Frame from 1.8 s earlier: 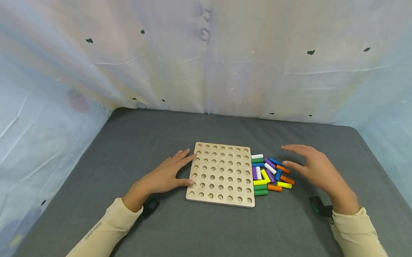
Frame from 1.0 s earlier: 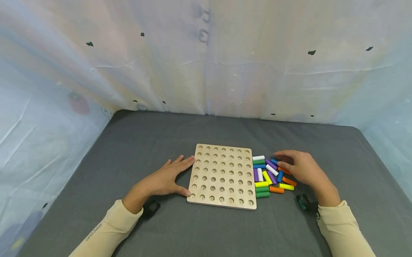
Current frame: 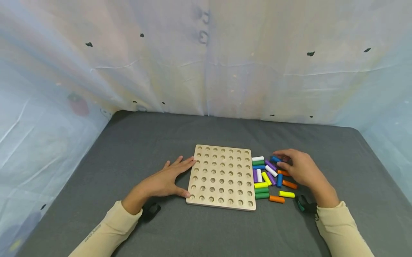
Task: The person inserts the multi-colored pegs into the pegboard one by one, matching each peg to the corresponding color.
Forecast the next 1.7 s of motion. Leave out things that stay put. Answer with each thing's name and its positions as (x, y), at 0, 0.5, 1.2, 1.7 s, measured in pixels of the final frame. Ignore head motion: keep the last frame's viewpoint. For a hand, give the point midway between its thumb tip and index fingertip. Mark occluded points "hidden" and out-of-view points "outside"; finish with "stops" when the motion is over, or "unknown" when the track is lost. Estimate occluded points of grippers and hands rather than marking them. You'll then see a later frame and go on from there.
blue peg: (276, 159) (277, 155) (274, 150) (259, 143)
right hand: (274, 160) (275, 156) (272, 152) (255, 145)

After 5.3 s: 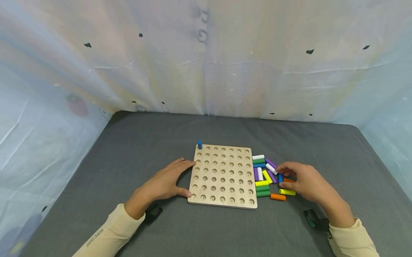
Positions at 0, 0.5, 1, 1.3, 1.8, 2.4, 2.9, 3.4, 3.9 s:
blue peg: (281, 178) (282, 178) (282, 177) (282, 177) (282, 179) (282, 179) (280, 176) (271, 161) (248, 152)
right hand: (275, 180) (278, 179) (278, 181) (279, 181) (280, 182) (277, 182) (277, 177) (267, 164) (244, 153)

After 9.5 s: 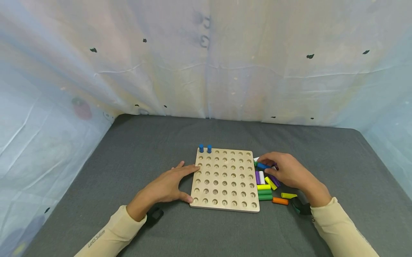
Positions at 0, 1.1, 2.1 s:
blue peg: (263, 166) (261, 160) (254, 156)
right hand: (260, 168) (258, 161) (250, 158)

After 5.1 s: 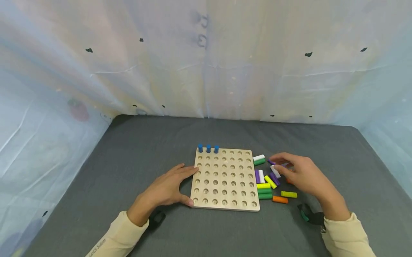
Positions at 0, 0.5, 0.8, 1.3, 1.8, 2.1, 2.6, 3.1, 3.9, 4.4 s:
orange peg: hidden (285, 172) (285, 172) (283, 172) (280, 174) (281, 171) (280, 165) (273, 157) (249, 153) (228, 152)
right hand: (269, 165) (287, 168) (284, 171) (278, 174) (276, 176) (278, 172) (277, 166) (270, 159) (245, 155) (223, 153)

